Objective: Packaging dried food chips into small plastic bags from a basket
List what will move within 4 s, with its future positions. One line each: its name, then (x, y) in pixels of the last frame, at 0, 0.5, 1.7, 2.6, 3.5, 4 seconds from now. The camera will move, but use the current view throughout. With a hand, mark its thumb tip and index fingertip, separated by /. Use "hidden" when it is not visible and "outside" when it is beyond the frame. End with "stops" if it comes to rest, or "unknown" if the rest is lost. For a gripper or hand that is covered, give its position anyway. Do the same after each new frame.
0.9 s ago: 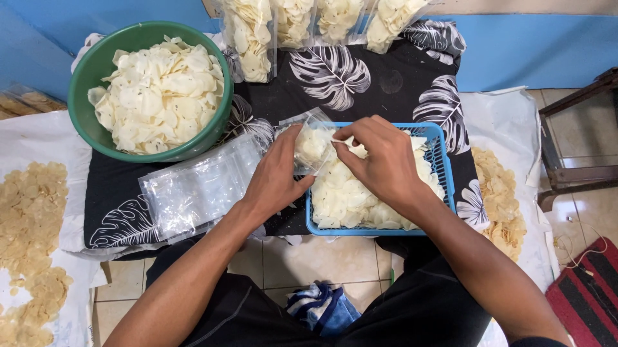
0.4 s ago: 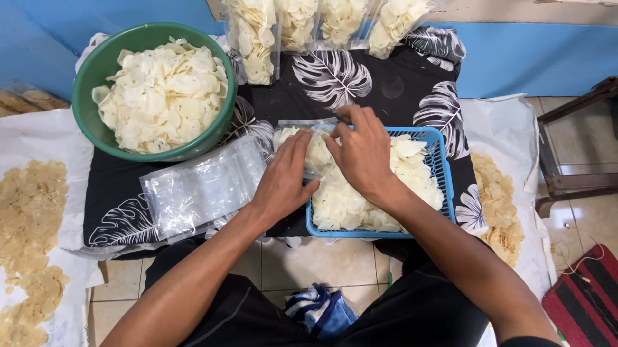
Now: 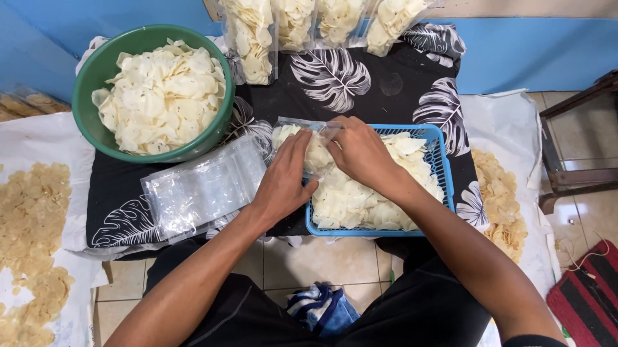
small clear plastic bag partly filled with chips: (307, 147) (306, 143) (299, 131) (304, 135) (304, 142) (306, 143)
left hand: (313, 179)/(310, 131) (308, 176)/(304, 129) (300, 162)/(288, 116) (304, 164)/(295, 120) (306, 174)/(301, 128) (309, 174)/(305, 129)
right hand: (328, 143)/(329, 146) (328, 151)/(329, 150) (348, 176)/(336, 169) (342, 174)/(339, 171) (331, 156)/(329, 150) (325, 166)/(318, 168)

